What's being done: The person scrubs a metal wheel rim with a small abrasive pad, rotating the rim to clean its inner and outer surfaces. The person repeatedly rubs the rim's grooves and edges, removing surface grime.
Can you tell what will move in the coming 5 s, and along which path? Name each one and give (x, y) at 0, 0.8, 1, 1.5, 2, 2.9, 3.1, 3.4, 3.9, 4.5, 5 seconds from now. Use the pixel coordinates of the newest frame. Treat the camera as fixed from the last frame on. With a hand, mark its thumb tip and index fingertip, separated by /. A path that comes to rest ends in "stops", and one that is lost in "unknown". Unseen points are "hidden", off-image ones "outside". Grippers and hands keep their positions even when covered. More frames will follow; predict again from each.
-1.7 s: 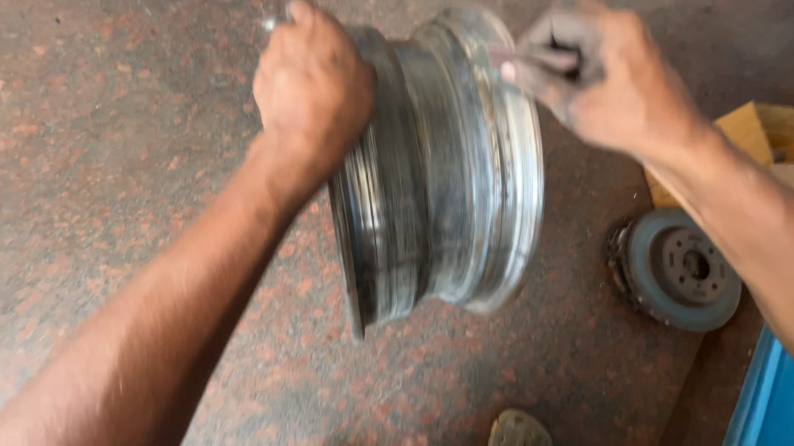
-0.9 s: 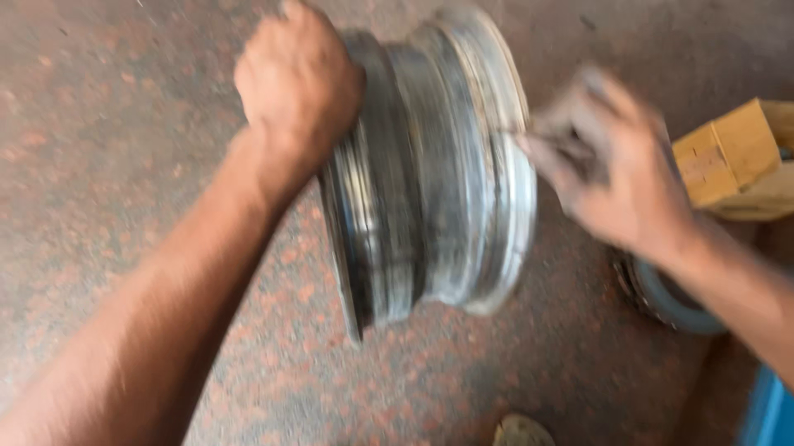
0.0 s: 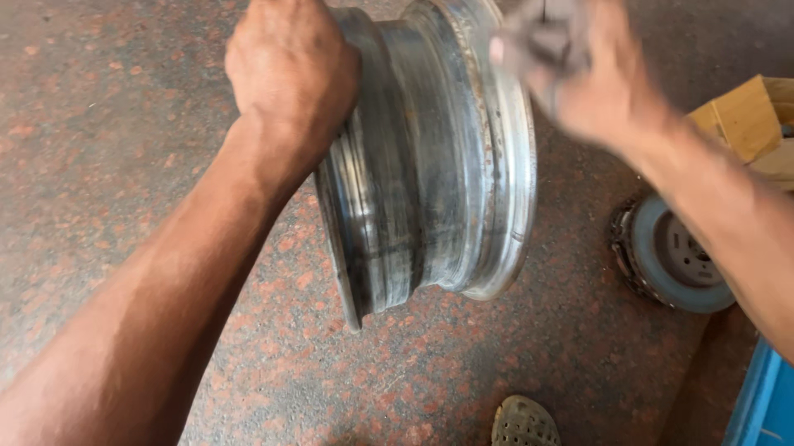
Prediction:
small abrasive pad: (527, 43) (514, 168) (485, 133) (482, 104) (461, 60) (469, 95) (483, 98) (483, 83) (466, 46) (450, 72) (479, 99)
left hand: (324, 41)/(311, 25) (326, 29)/(315, 12) (328, 21)/(317, 13) (336, 11)/outside (334, 24)/(320, 15) (326, 38)/(315, 21) (327, 31)/(314, 25) (323, 27)/(312, 26) (331, 37)/(320, 46) (313, 23)/(302, 17) (314, 16)/outside
right hand: (503, 57)/(509, 60) (517, 171)/(503, 152) (486, 134)/(496, 122) (485, 150)/(493, 120) (493, 113)/(471, 76) (485, 136)/(465, 100) (497, 147)/(477, 109) (490, 130)/(476, 101) (475, 92)/(461, 68) (458, 119)/(451, 93) (486, 146)/(475, 110)

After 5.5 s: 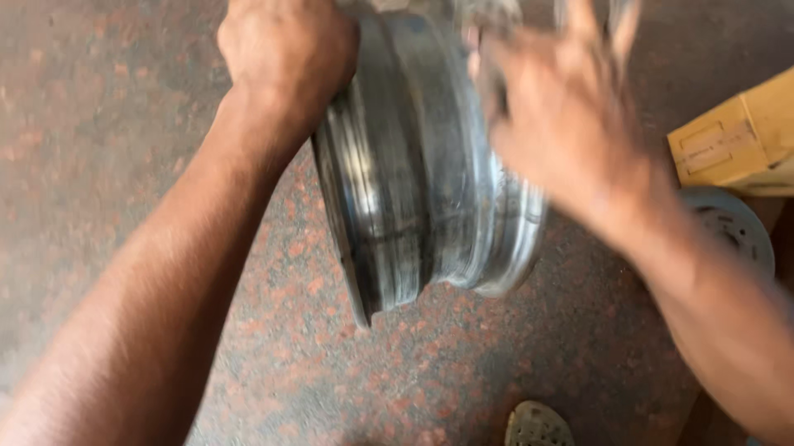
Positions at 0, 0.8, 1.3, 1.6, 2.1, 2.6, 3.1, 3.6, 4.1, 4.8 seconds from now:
metal wheel rim: (428, 156) (413, 162) (413, 165) (406, 168) (410, 167) (420, 161) (416, 158) (415, 157) (412, 148) (407, 135)
small abrasive pad: (475, 27) (480, 76) (470, 87) (467, 111) (467, 86) (468, 56) (466, 58) (484, 169) (452, 29) (471, 65)
left hand: (330, 28)/(313, 27) (325, 22)/(301, 32) (313, 20)/(298, 23) (318, 20)/(295, 29) (317, 21)/(296, 34) (322, 19)/(306, 18) (321, 7)/(311, 13) (320, 7)/(309, 7) unknown
right hand: (495, 95)/(483, 68) (493, 114)/(469, 97) (489, 141)/(471, 116) (485, 157)/(467, 121) (486, 130)/(460, 99) (491, 118)/(469, 82) (485, 116)/(464, 82) (481, 178)/(477, 153) (477, 119)/(454, 72) (485, 122)/(469, 90)

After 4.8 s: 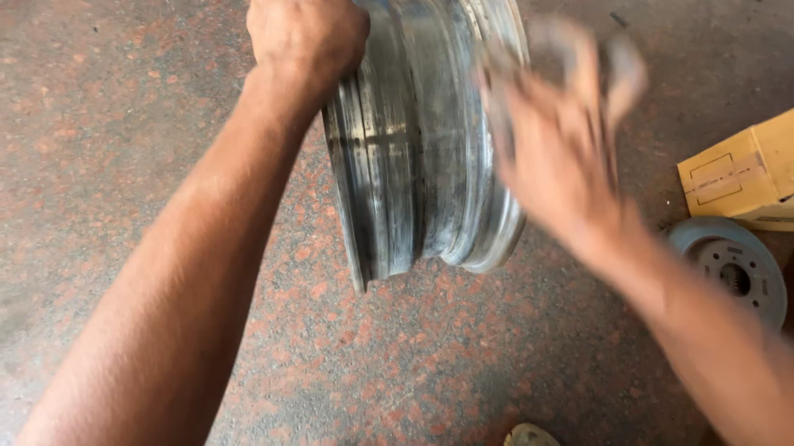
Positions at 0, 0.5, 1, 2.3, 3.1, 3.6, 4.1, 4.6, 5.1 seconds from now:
metal wheel rim: (424, 130) (419, 137) (420, 123) (429, 133) (434, 136) (422, 136) (422, 134) (422, 132) (426, 150)
small abrasive pad: (489, 59) (499, 91) (502, 98) (494, 161) (473, 5) (473, 18) (474, 24) (486, 70) (487, 138)
left hand: (341, 7)/(336, 12) (341, 3)/outside (333, 8)/(326, 8) (337, 10)/(330, 11) (339, 1)/(337, 1) outside unknown
right hand: (500, 116)/(486, 83) (503, 152)/(492, 96) (492, 149)/(494, 109) (491, 185)/(491, 148) (497, 76)/(486, 47) (488, 90)/(478, 43) (487, 91)/(469, 40) (485, 127)/(484, 87) (483, 182)/(486, 130)

